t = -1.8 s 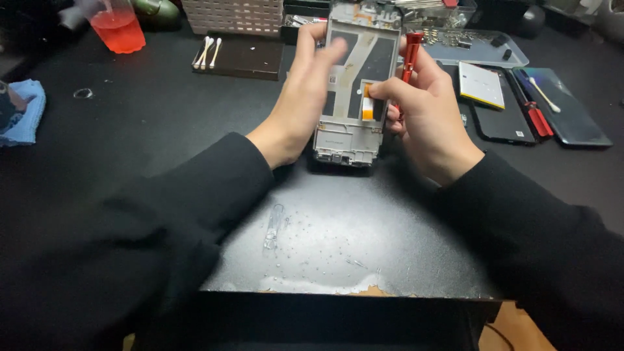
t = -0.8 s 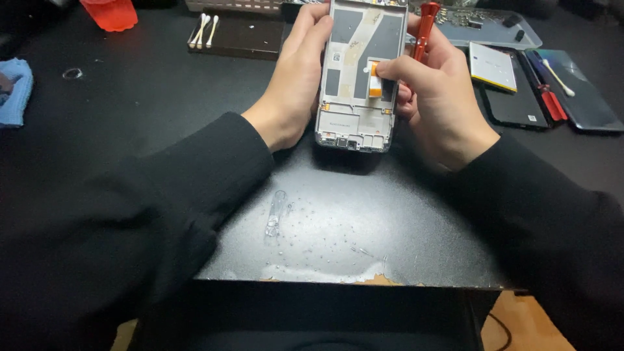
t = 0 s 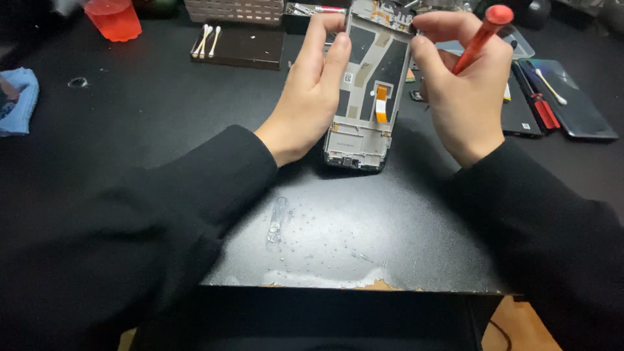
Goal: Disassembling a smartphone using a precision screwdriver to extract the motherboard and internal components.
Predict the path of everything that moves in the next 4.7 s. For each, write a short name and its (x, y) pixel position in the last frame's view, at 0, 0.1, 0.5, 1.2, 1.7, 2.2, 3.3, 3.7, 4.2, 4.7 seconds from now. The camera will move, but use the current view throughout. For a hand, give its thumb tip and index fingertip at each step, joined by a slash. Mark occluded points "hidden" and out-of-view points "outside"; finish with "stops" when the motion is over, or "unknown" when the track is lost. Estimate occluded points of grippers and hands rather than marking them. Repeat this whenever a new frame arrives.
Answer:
smartphone frame with orange flex cable: (370, 84) (369, 84) (371, 87) (377, 86) (410, 47) (418, 40) (387, 76) (381, 65) (387, 55) (378, 54)
red precision screwdriver: (474, 49) (464, 51) (463, 42) (462, 39) (494, 43) (489, 70) (445, 109) (428, 111) (458, 93) (439, 80)
left hand: (345, 38)/(356, 35) (345, 40)/(355, 37) (350, 42)/(360, 39) (354, 43)/(363, 38) (411, 71)/(421, 37) (400, 48)/outside (373, 77)/(391, 29) (367, 78)/(411, 31) (386, 76)/outside (371, 108)/(382, 57)
right hand: (418, 36)/(414, 24) (415, 41)/(413, 26) (414, 43)/(420, 31) (410, 44)/(427, 13) (421, 38)/(430, 9) (388, 84)/outside (368, 113)/(402, 42) (366, 96)/(394, 29) (380, 75)/(402, 16) (366, 85)/(356, 43)

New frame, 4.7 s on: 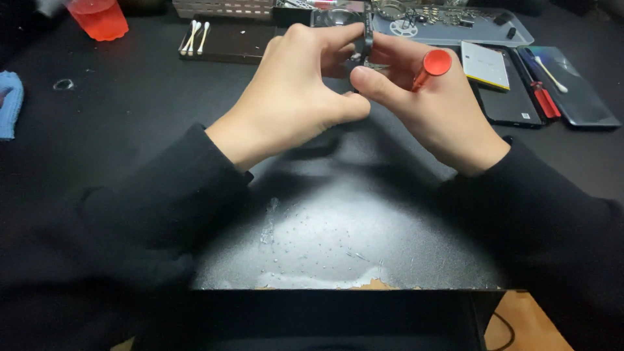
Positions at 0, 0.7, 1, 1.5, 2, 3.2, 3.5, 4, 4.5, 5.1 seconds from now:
smartphone frame with orange flex cable: (366, 45) (368, 57) (367, 57) (368, 59) (364, 63) (363, 70) (375, 54) (382, 51) (376, 59) (380, 50)
red precision screwdriver: (429, 70) (417, 95) (420, 103) (426, 90) (440, 69) (446, 70) (446, 64) (442, 66) (438, 67) (441, 60)
left hand: (359, 102)/(370, 48) (351, 123)/(350, 102) (352, 125)/(364, 95) (356, 131)/(366, 73) (352, 129)/(364, 72) (358, 82)/(367, 76) (372, 86)/(381, 47) (368, 107)/(384, 21) (362, 120)/(381, 18) (363, 119)/(384, 16)
right hand: (353, 79)/(342, 35) (350, 118)/(347, 42) (357, 122)/(350, 35) (364, 94)/(350, 49) (367, 88)/(361, 51) (373, 102)/(368, 49) (371, 83)/(378, 17) (367, 80)/(358, 55) (360, 109)/(358, 82) (360, 110)/(352, 49)

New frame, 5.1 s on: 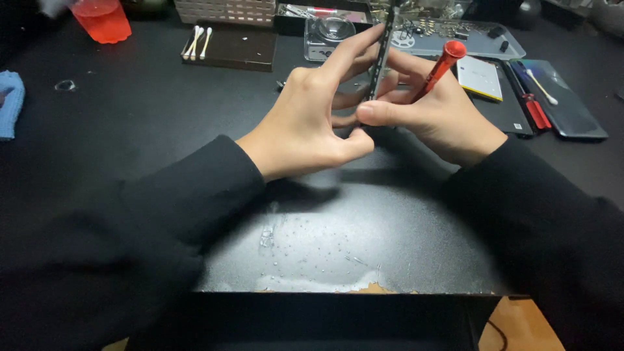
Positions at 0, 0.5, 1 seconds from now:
smartphone frame with orange flex cable: (380, 60) (363, 45) (375, 45)
red precision screwdriver: (438, 71) (414, 94) (415, 99)
left hand: (363, 126)/(384, 28) outside/(320, 12) outside/(327, 26)
right hand: (360, 117)/(352, 58) (353, 126)/(383, 20) (379, 107)/(399, 7)

